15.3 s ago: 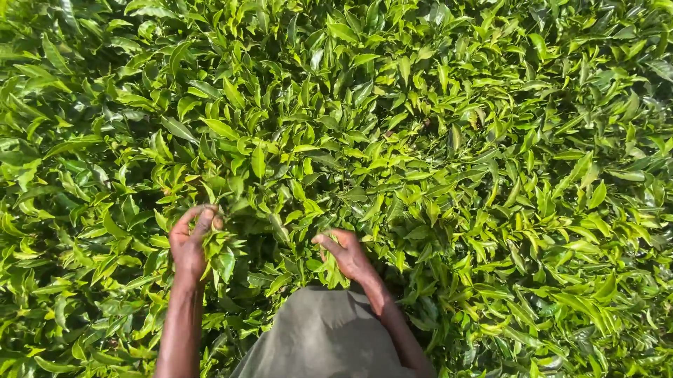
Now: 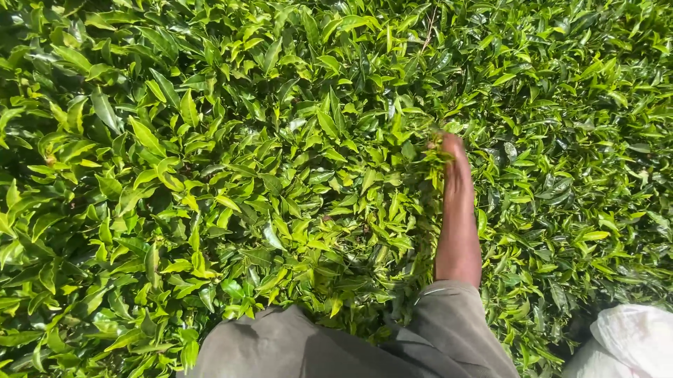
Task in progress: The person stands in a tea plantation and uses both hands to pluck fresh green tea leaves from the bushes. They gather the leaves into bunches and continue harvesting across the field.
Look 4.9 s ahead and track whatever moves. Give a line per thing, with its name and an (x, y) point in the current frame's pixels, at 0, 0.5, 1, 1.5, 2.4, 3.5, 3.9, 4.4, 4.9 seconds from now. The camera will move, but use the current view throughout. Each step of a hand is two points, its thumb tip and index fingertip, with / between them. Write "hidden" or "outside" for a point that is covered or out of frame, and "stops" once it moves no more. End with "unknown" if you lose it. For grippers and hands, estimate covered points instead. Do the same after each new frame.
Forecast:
bunch of plucked tea leaves: hidden hidden hidden hidden (190, 340) (174, 348) outside outside outside
bunch of plucked tea leaves: (434, 160) (394, 191) hidden hidden (318, 265) (308, 269) (248, 189) (230, 177) (234, 189)
right hand: (445, 131)/(435, 133) (385, 174)/(381, 164) (368, 155)/(382, 171) (297, 205)/(302, 187) (313, 225)/(307, 238) (308, 221)/(312, 240) (220, 146)/(212, 146) (221, 137)/(220, 144) (238, 159)/(231, 166)

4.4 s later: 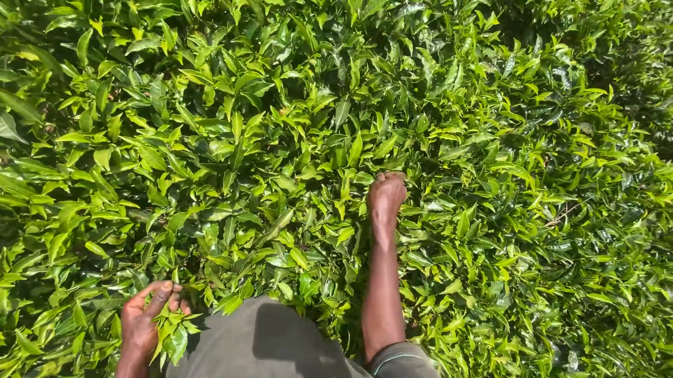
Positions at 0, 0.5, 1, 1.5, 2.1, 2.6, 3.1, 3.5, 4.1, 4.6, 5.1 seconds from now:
bunch of plucked tea leaves: (173, 331) (163, 325) (161, 285) (202, 314) (78, 371) outside (78, 362) (15, 372) (122, 333) outside outside
bunch of plucked tea leaves: (368, 205) (363, 214) (345, 256) (338, 295) (319, 303) (234, 299) (111, 308) (128, 289) (175, 256) (192, 252) (212, 262)
left hand: (172, 284)/(182, 287) (162, 275)/(172, 285) (160, 253)/(148, 248) (188, 280)/(201, 281) (44, 337)/(57, 330) outside (76, 323)/(65, 348) outside (98, 311)/(95, 317) outside outside
right hand: (387, 176)/(382, 180) (386, 198)/(374, 198) (360, 231)/(359, 222) (344, 254)/(349, 261) (309, 259)/(321, 266) (218, 250)/(234, 255) (82, 265)/(106, 266) (92, 254)/(117, 257) (124, 238)/(148, 237) (142, 240)/(162, 234) (164, 255)/(184, 249)

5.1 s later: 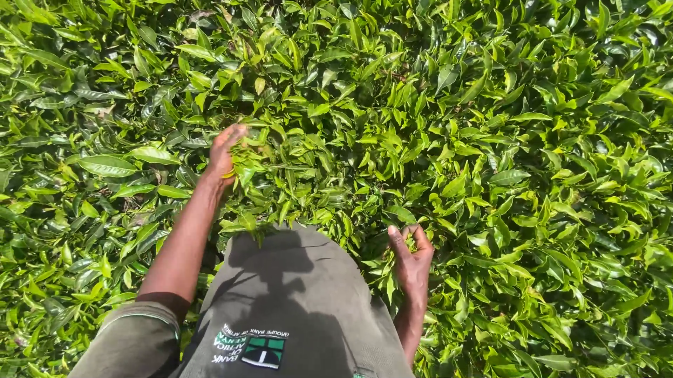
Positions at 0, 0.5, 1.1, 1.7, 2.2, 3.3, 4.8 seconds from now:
bunch of plucked tea leaves: (246, 163) (204, 224) (266, 237) (197, 210) (191, 124) (140, 93) (165, 82)
bunch of plucked tea leaves: (387, 269) (370, 265) (336, 259) (291, 217) (247, 133) (231, 105) (185, 87)
left hand: (236, 130)/(239, 135) (190, 190)/(199, 190) (264, 207)/(269, 205) (185, 183)/(200, 163) (187, 87)/(192, 88) (145, 66)/(150, 67) (163, 55)/(165, 63)
right hand: (388, 228)/(392, 240) (367, 221)/(376, 233) (330, 223)/(342, 234) (285, 168)/(292, 190) (247, 106)/(249, 112) (235, 68)/(243, 86) (176, 66)/(185, 66)

